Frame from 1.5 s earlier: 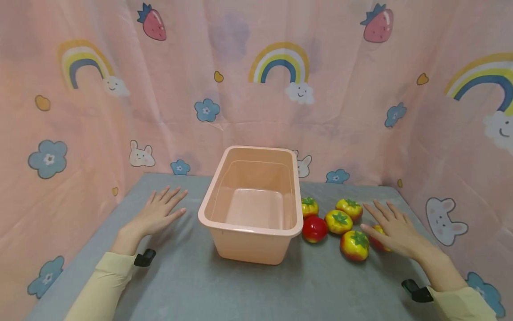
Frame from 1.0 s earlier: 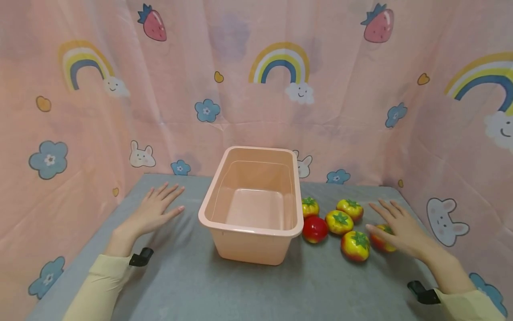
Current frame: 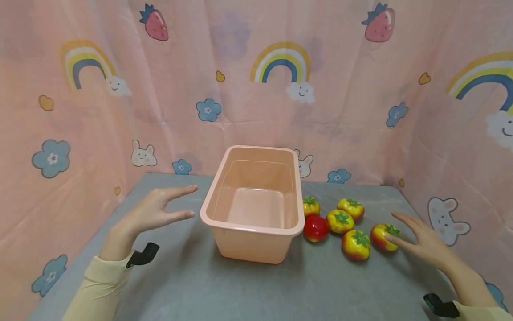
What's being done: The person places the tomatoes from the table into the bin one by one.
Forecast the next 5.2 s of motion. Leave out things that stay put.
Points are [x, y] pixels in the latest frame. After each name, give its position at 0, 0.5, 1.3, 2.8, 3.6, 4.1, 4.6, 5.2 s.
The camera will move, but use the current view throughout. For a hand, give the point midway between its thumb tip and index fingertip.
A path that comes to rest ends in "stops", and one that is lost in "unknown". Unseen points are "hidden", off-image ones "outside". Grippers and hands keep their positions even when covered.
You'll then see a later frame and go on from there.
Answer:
yellow-red tomato with green stem: [386, 237] [386, 237] [384, 236] [386, 223] [371, 206] [360, 196] [349, 186] [330, 174]
left hand: [204, 201] [212, 206] stops
right hand: [393, 223] [394, 231] [388, 232] [389, 217] [376, 203] [364, 192] [353, 183] [333, 170]

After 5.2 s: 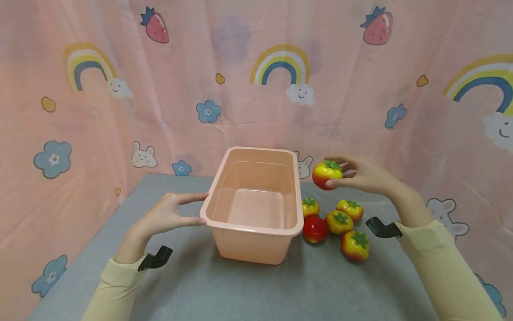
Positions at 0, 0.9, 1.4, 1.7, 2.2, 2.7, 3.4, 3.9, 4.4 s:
yellow-red tomato with green stem: [328, 175] [295, 170] [278, 173] [257, 224] stops
right hand: [332, 172] [299, 168] [281, 170] [278, 171] [293, 171] [314, 175] [341, 187] [354, 200] [361, 211]

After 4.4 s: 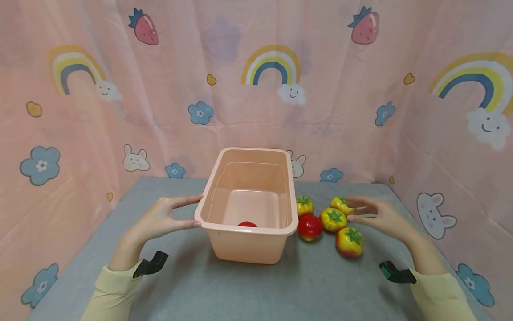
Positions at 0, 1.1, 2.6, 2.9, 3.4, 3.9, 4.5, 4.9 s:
yellow-red tomato with green stem: [350, 243] [349, 242] [352, 238] [353, 233] [352, 223] [346, 211] [338, 199] [329, 190]
right hand: [353, 208] [356, 230] [357, 230] [358, 224] [359, 215] [353, 205] [344, 193] [336, 185]

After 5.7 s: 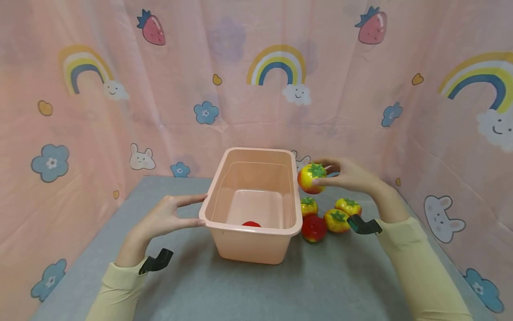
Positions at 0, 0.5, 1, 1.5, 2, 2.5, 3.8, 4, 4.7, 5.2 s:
yellow-red tomato with green stem: [313, 178] [301, 173] [290, 169] [277, 170] [266, 173] [269, 219] stops
right hand: [318, 173] [306, 168] [296, 164] [282, 165] [271, 169] [270, 170] [313, 175] [319, 176] [338, 186] [350, 189]

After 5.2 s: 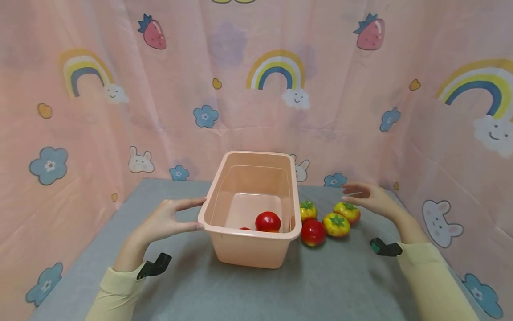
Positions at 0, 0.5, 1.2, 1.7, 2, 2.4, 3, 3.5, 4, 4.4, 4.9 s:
yellow-red tomato with green stem: [347, 213] [347, 213] [347, 213] [346, 212] [346, 212] [347, 213] [352, 214] [356, 214] [360, 212] [362, 210] [362, 206]
right hand: [349, 193] [356, 194] [356, 201] [353, 205] [352, 207] [353, 207] [358, 208] [362, 208] [366, 207] [368, 205] [369, 201]

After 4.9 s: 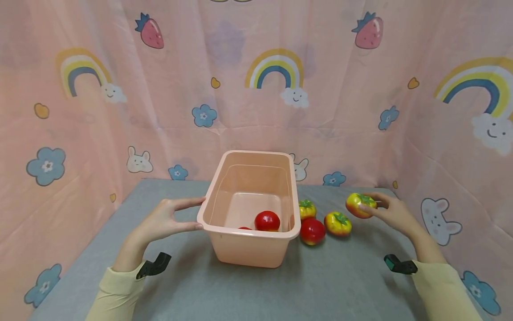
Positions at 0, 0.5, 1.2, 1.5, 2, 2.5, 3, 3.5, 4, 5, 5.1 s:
yellow-red tomato with green stem: [361, 205] [355, 200] [342, 191] [336, 187] [328, 183] [318, 179] [309, 176] [301, 173] [291, 171] [275, 167] [273, 167]
right hand: [368, 200] [361, 195] [347, 187] [341, 183] [333, 177] [323, 175] [315, 172] [306, 170] [297, 168] [280, 164] [278, 164]

